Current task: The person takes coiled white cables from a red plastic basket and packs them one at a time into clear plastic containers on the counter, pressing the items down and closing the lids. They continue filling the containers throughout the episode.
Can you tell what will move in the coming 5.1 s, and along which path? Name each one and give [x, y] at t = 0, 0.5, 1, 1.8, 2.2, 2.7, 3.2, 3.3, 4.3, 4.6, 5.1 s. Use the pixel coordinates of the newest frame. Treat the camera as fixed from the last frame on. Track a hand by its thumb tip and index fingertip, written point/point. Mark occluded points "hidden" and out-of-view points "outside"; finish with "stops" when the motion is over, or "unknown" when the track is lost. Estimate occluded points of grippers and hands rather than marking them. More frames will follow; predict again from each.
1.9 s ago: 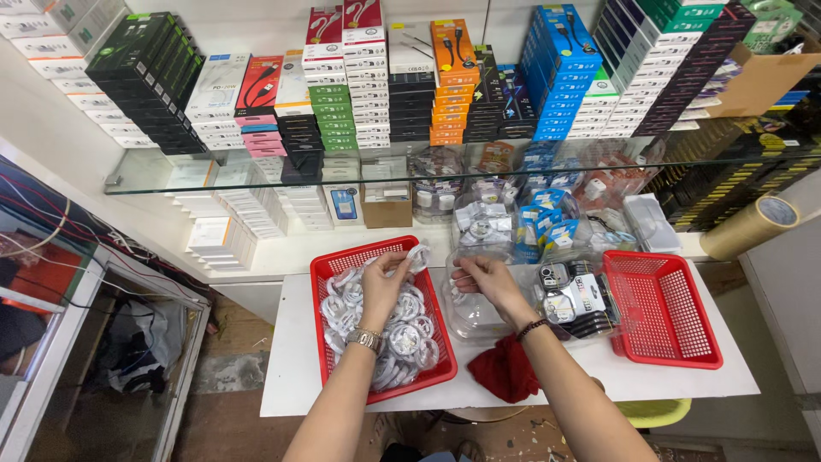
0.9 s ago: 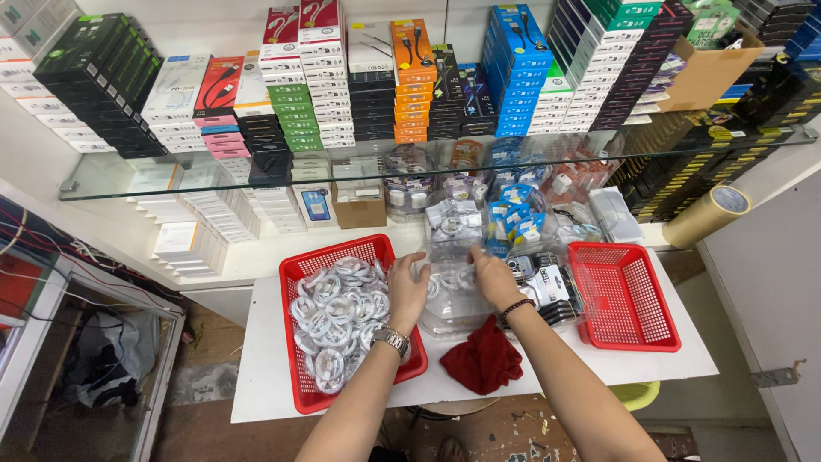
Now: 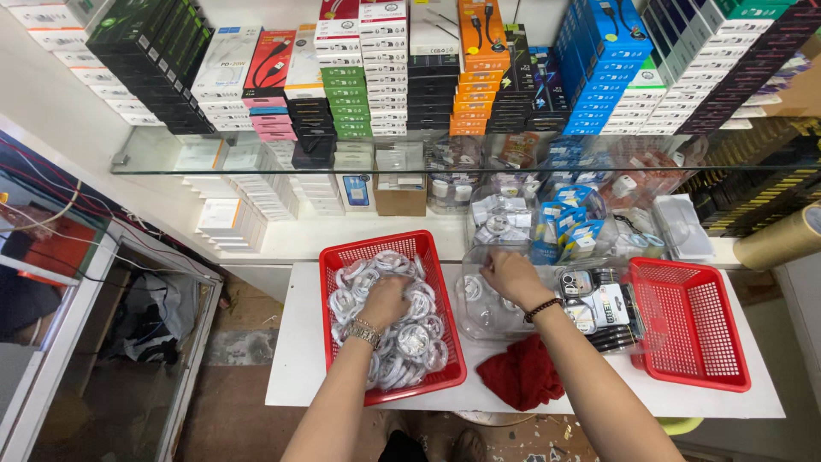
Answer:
coiled white cable: hidden [419, 274] [490, 255] [478, 317] stops
coiled white cable: hidden hidden hidden hidden hidden [434, 255] [450, 236] [459, 242] [494, 259] hidden hidden
coiled white cable: hidden hidden hidden hidden hidden [439, 267] [483, 259] [496, 260] [505, 256] [488, 280] [479, 289]
left hand: [403, 298]/[412, 279] [419, 263]/[417, 254] [461, 248]/[463, 239] [442, 271]/[445, 257] [406, 294]/[405, 277] [432, 272]/[431, 259] [439, 236]/[446, 232] [447, 239]/[454, 236] [483, 245]/[491, 241] [482, 266]/[480, 253] [461, 280]/[469, 275]
right hand: [482, 270]/[490, 265] [454, 275]/[454, 262] [495, 251]/[497, 238] [471, 282]/[477, 278] [451, 264]/[456, 263] [453, 261]/[443, 258] [485, 271]/[491, 235] [500, 270]/[501, 240] [507, 256]/[508, 238] [503, 295]/[492, 287] [483, 311]/[480, 304]

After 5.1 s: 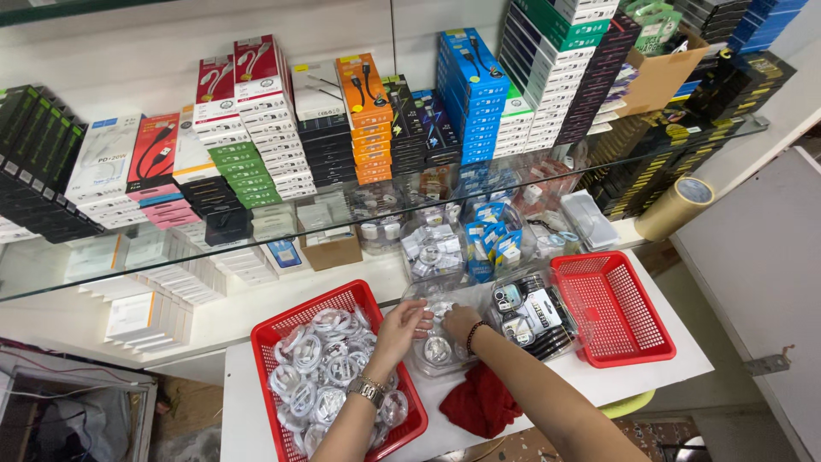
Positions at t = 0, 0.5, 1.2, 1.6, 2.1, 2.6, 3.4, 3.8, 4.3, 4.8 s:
coiled white cable: [443, 312] [444, 310] [440, 290] [424, 273] [431, 280] [419, 285] [428, 315] hidden hidden hidden
coiled white cable: hidden hidden hidden hidden hidden hidden hidden [363, 384] [338, 384] [344, 322]
left hand: [421, 309]/[428, 302] [423, 300]/[428, 294] [438, 288]/[441, 268] [424, 276]/[420, 254] [429, 286]/[430, 270] [405, 277]/[409, 271] [402, 305]/[407, 301] [346, 314]/[352, 307] [343, 371]/[338, 363] [338, 315]/[337, 306]
right hand: [452, 332]/[447, 326] [459, 352]/[456, 341] [463, 271]/[456, 267] [464, 268]/[464, 261] [462, 301]/[438, 278] [459, 314]/[433, 291] [440, 337]/[428, 331] [431, 320]/[436, 316] [376, 375]/[374, 361] [385, 386]/[374, 363]

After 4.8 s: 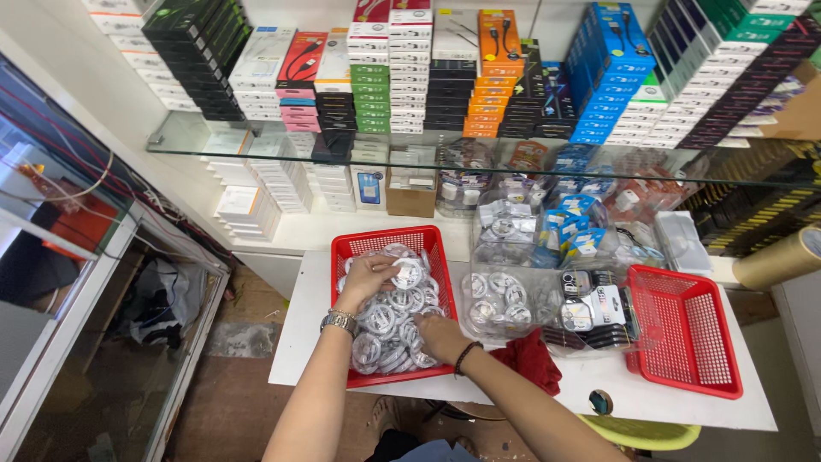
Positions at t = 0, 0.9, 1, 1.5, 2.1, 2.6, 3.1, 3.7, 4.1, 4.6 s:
coiled white cable: [407, 273] [478, 319] [477, 325] hidden hidden hidden hidden hidden hidden hidden
coiled white cable: hidden hidden hidden hidden [418, 255] [432, 248] [465, 251] [505, 259] [493, 311] [495, 320]
coiled white cable: hidden hidden hidden hidden hidden [405, 268] [443, 248] [490, 264] hidden hidden
left hand: [401, 267]/[402, 258] [467, 277]/[465, 271] [461, 281]/[465, 274] [389, 288]/[376, 266] [401, 270]/[388, 239] [407, 271]/[399, 264] [444, 252]/[447, 241] [483, 270]/[490, 259] [468, 277]/[473, 261] [469, 288]/[477, 273]
right hand: [423, 346]/[418, 323] [472, 317]/[472, 308] [465, 316]/[469, 310] [481, 280]/[491, 276] [422, 255]/[420, 246] [441, 249]/[442, 243] [474, 257]/[484, 236] [514, 259]/[507, 252] [488, 306]/[492, 292] [493, 322]/[497, 300]

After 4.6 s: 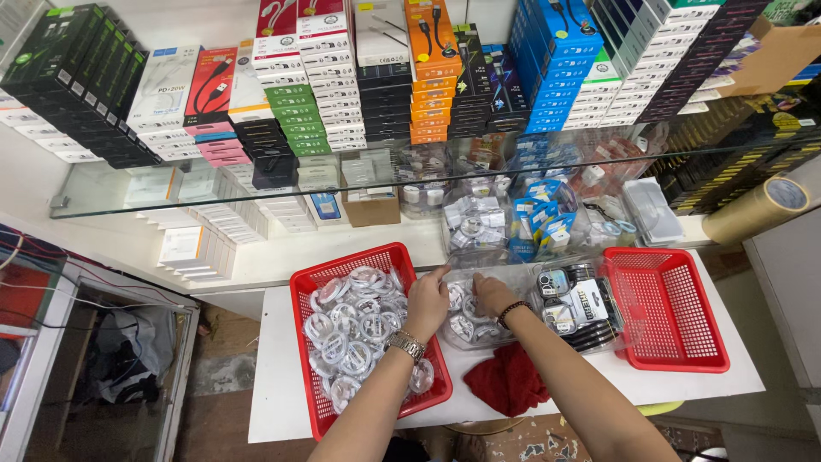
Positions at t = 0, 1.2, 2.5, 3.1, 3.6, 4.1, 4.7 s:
coiled white cable: hidden [394, 266] [457, 277] hidden hidden hidden hidden
coiled white cable: hidden [352, 272] [456, 289] hidden hidden hidden hidden
left hand: [444, 283]/[449, 266] [348, 270]/[350, 268] [445, 277]/[447, 256] [448, 276]/[450, 260] [344, 264]/[342, 260] [360, 282]/[357, 271] [359, 266]/[367, 262]
right hand: [474, 310]/[475, 288] [386, 265]/[385, 262] [448, 280]/[453, 268] [451, 278]/[456, 271] [381, 267]/[387, 263] [384, 286]/[389, 267] [414, 250]/[407, 249]

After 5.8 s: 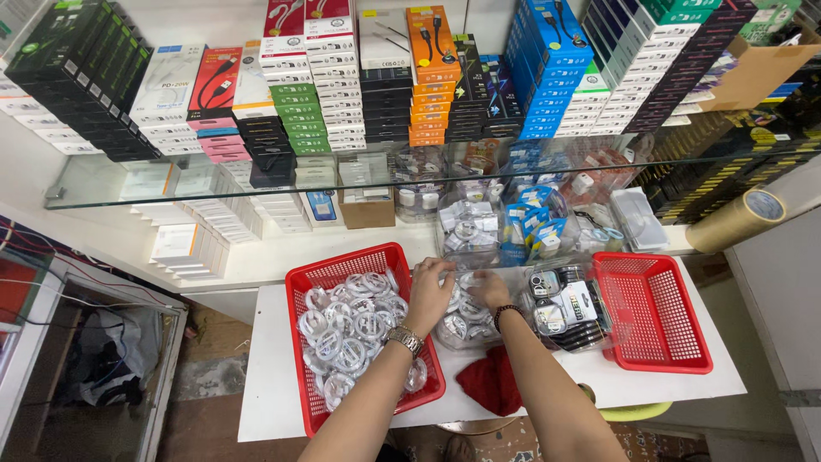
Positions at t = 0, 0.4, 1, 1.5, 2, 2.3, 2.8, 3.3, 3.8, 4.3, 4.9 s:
coiled white cable: hidden hidden hidden [400, 277] [407, 256] [440, 256] [465, 282] [463, 284] hidden hidden hidden
coiled white cable: hidden hidden hidden hidden [388, 258] [434, 268] [449, 287] [443, 293] hidden hidden hidden
coiled white cable: hidden hidden hidden hidden hidden hidden hidden hidden hidden [376, 280] [393, 286]
left hand: [452, 273]/[453, 266] [457, 275]/[458, 269] [351, 270]/[346, 264] [369, 290]/[378, 277] [383, 262]/[389, 256] [435, 266]/[435, 256] [457, 278]/[455, 270] [450, 277]/[450, 271] [366, 282]/[364, 275] [334, 289]/[337, 281] [365, 341]/[372, 322]
right hand: [463, 285]/[471, 268] [466, 308]/[457, 290] [377, 287]/[378, 273] [404, 271]/[406, 261] [421, 258]/[420, 247] [444, 265]/[441, 242] [474, 282]/[475, 282] [474, 288]/[471, 279] [451, 247]/[463, 241] [374, 315]/[366, 296] [400, 277]/[391, 274]

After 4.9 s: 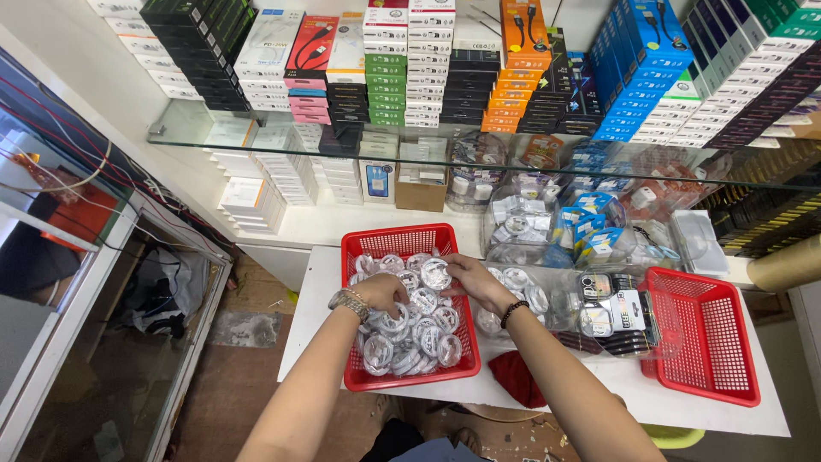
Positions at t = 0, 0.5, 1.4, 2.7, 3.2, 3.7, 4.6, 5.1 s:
coiled white cable: [436, 273] [477, 241] [510, 276] hidden hidden hidden hidden hidden
coiled white cable: [394, 316] [433, 247] [508, 289] hidden hidden hidden hidden hidden
coiled white cable: hidden hidden hidden hidden [388, 265] [417, 259] [492, 240] [488, 313]
coiled white cable: hidden hidden hidden hidden hidden [381, 308] [479, 252] [495, 320]
left hand: [401, 321]/[410, 304] [429, 241]/[436, 229] [507, 274]/[502, 233] [374, 323]/[378, 291] [381, 269]/[385, 250] [387, 314]/[386, 291] [466, 242]/[471, 240] [466, 246]/[461, 228]
right hand: [445, 266]/[435, 262] [488, 242]/[476, 233] [514, 286]/[507, 262] [414, 293]/[412, 286] [397, 271]/[391, 266] [426, 259]/[417, 253] [500, 244]/[494, 228] [479, 311]/[481, 294]

